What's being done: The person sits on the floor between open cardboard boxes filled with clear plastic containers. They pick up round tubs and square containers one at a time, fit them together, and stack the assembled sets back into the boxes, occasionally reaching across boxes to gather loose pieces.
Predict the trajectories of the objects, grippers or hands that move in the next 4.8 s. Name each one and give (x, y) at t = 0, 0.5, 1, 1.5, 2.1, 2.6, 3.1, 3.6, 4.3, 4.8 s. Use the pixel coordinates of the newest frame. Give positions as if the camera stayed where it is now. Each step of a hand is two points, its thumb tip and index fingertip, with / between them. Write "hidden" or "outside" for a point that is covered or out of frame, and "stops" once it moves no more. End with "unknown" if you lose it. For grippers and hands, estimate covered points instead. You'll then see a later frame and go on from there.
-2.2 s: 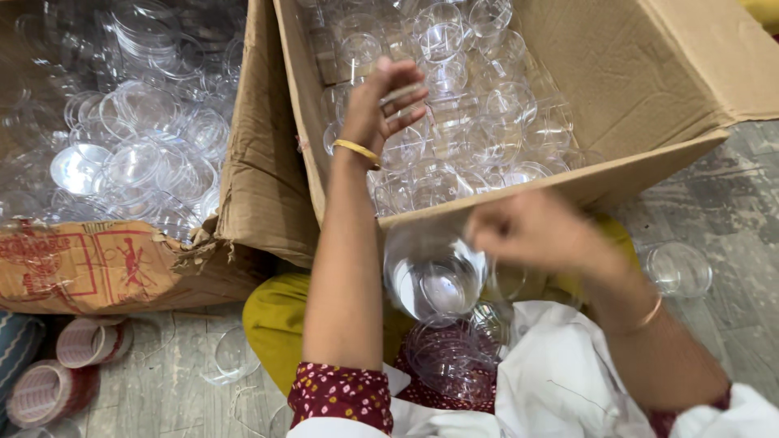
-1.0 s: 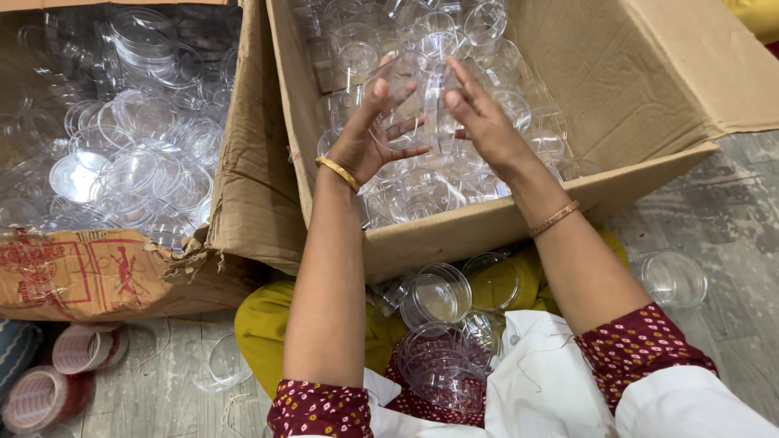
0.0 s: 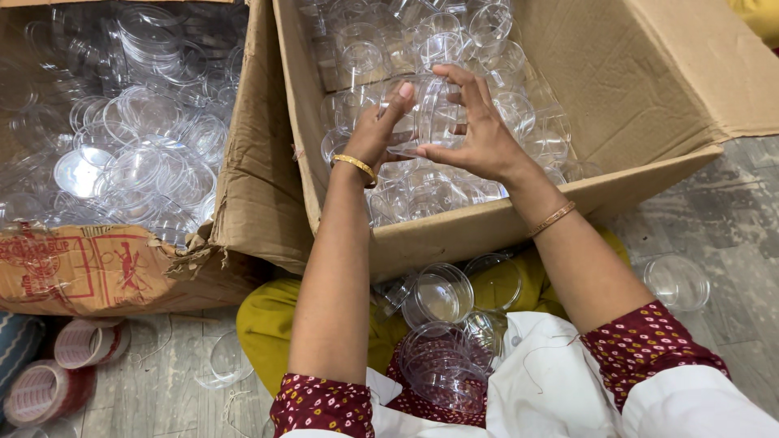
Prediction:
clear round plastic tub: (409, 114) (410, 115) (430, 102) (722, 180) (674, 277) (671, 272) (660, 243) (446, 151) (403, 144) (401, 146)
clear round plastic lid: (435, 114) (434, 115) (454, 109) outside (692, 273) (686, 267) (704, 253) (540, 170) (529, 172) (526, 188)
left hand: (404, 91)/(406, 86) (406, 91)/(406, 89) (425, 105)/(410, 53) (388, 92)/(386, 73) (374, 107)/(382, 95) (376, 109)/(383, 96) (457, 118)/(459, 82) (417, 134)/(433, 82) (365, 122)/(378, 114) (365, 122)/(380, 116)
right hand: (418, 157)/(434, 67) (421, 159)/(435, 72) (447, 99)/(460, 71) (688, 221)/outside (659, 286)/(706, 242) (657, 284)/(696, 239) (681, 274)/(708, 205) (573, 199)/(557, 106) (612, 153)/(511, 160) (592, 159)/(497, 149)

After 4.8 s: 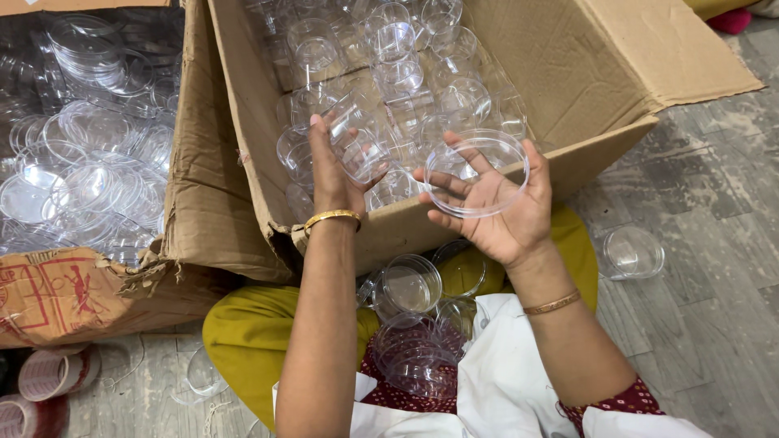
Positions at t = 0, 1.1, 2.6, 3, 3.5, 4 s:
clear round plastic tub: (355, 141) (364, 138) (387, 147) (395, 149) (709, 186) (632, 243)
clear round plastic lid: (476, 173) (491, 231) (422, 147) (423, 148) (745, 185) (644, 239)
left hand: (313, 120)/(332, 112) (320, 118)/(340, 111) (363, 110)/(399, 119) (371, 115)/(396, 111) (382, 126)/(390, 116) (380, 134)/(386, 128)
right hand: (534, 139)/(446, 137) (539, 181)/(452, 183) (413, 199)/(401, 101) (409, 195)/(410, 90) (651, 202)/(761, 136) (616, 259)/(655, 210)

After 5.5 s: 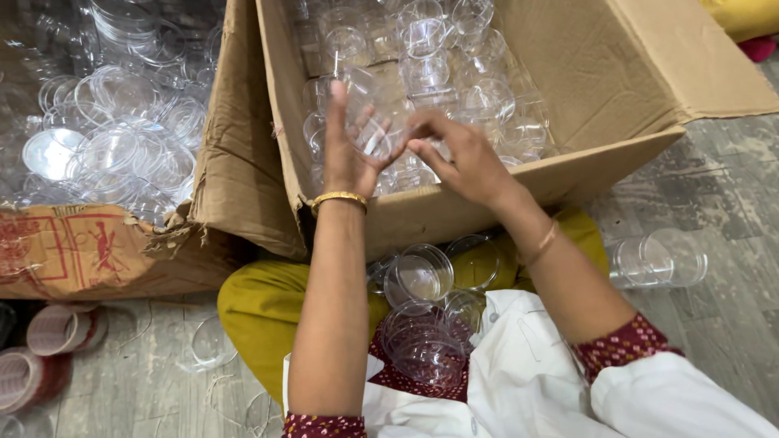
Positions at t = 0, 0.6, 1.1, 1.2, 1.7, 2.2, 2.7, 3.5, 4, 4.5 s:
clear round plastic tub: (371, 116) (364, 115) (394, 129) (396, 131) (410, 136) (408, 139) (408, 146) (603, 106) (672, 248) (696, 252)
clear round plastic lid: (424, 273) (413, 279) (439, 131) (438, 133) (435, 137) (432, 139) (432, 142) (649, 118) (687, 244) (711, 250)
left hand: (335, 94)/(339, 92) (328, 96)/(340, 96) (372, 100)/(387, 97) (374, 101)/(384, 102) (393, 104)/(404, 114) (394, 107)/(399, 114) (393, 113)/(405, 120) (360, 110)/(366, 105) (367, 117)/(371, 108) (350, 108)/(355, 95)
right hand: (414, 142)/(412, 124) (406, 289)/(390, 276) (420, 157)/(436, 111) (420, 164)/(438, 99) (421, 174)/(428, 91) (421, 178)/(424, 98) (419, 186)/(418, 99) (569, 165)/(653, 82) (654, 255)/(716, 223) (579, 128)/(593, 94)

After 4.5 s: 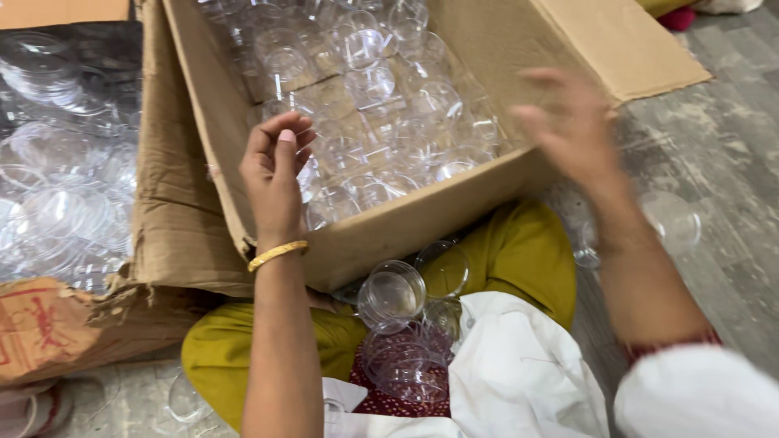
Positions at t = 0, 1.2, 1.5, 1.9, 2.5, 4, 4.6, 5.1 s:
clear round plastic tub: hidden (318, 111) (282, 133) (276, 132) (277, 133) (321, 152) (330, 155) (327, 165)
clear round plastic lid: hidden (390, 290) (390, 290) (393, 292) (392, 289) (351, 140) (355, 148) (362, 161)
left hand: (291, 134)/(295, 120) (293, 131)/(249, 120) (266, 120)/(228, 119) (255, 121)/(225, 123) (254, 124)/(231, 122) (293, 132)/(301, 124) (303, 135)/(311, 131) (319, 165)/(291, 115)
right hand: (524, 121)/(532, 86) (332, 117)/(323, 91) (326, 155)/(333, 136) (417, 310)/(383, 294) (422, 335)/(407, 328) (349, 178)/(345, 92) (346, 187)/(335, 102) (362, 212)/(350, 113)

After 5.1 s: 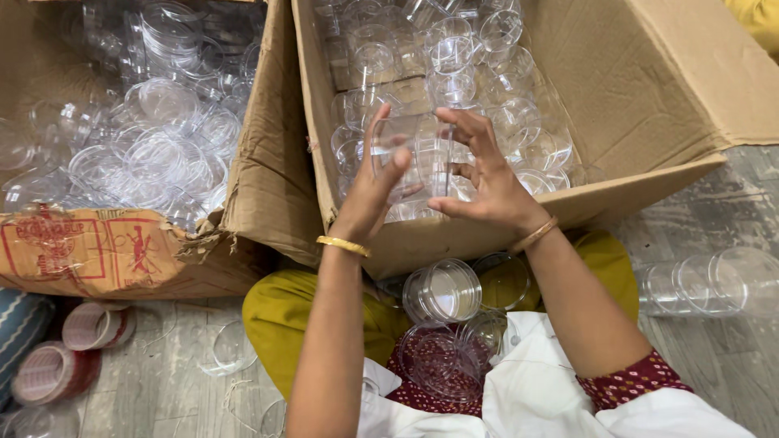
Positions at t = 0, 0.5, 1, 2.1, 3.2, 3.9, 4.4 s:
left hand: (404, 156)/(380, 107) (417, 185)/(381, 108) (414, 170)/(389, 112) (408, 160)/(393, 111) (410, 156)/(398, 109) (415, 162)/(398, 113) (416, 161)/(392, 107)
right hand: (430, 209)/(441, 113) (441, 202)/(466, 98) (436, 213)/(446, 112) (432, 220)/(437, 124) (434, 209)/(449, 115) (434, 214)/(444, 119) (433, 222)/(440, 126)

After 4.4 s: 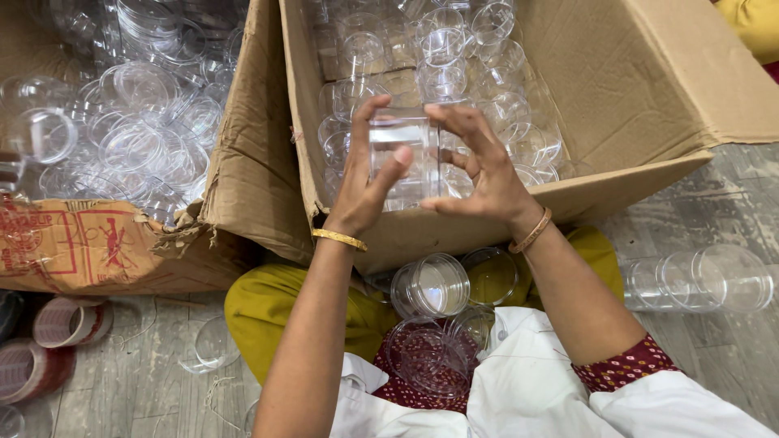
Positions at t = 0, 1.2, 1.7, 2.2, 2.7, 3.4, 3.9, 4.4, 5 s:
clear round plastic tub: (402, 153) (414, 147) (433, 140) (405, 157) (404, 164) (403, 162) (396, 171) stops
clear round plastic lid: (435, 156) (451, 146) (469, 134) (430, 152) (425, 164) (425, 161) (421, 170) stops
left hand: (406, 152)/(382, 95) (413, 154)/(389, 91) (416, 211)/(408, 95) (417, 210)/(412, 109) (415, 209)/(411, 121) (416, 211)/(412, 122) (414, 209)/(404, 127) (411, 212)/(403, 130) (414, 206)/(398, 132)
right hand: (423, 215)/(431, 116) (444, 194)/(443, 93) (458, 188)/(467, 69) (433, 202)/(424, 100) (434, 216)/(417, 117) (432, 207)/(425, 114) (431, 215)/(417, 124) (426, 210)/(415, 125) (427, 209)/(408, 128)

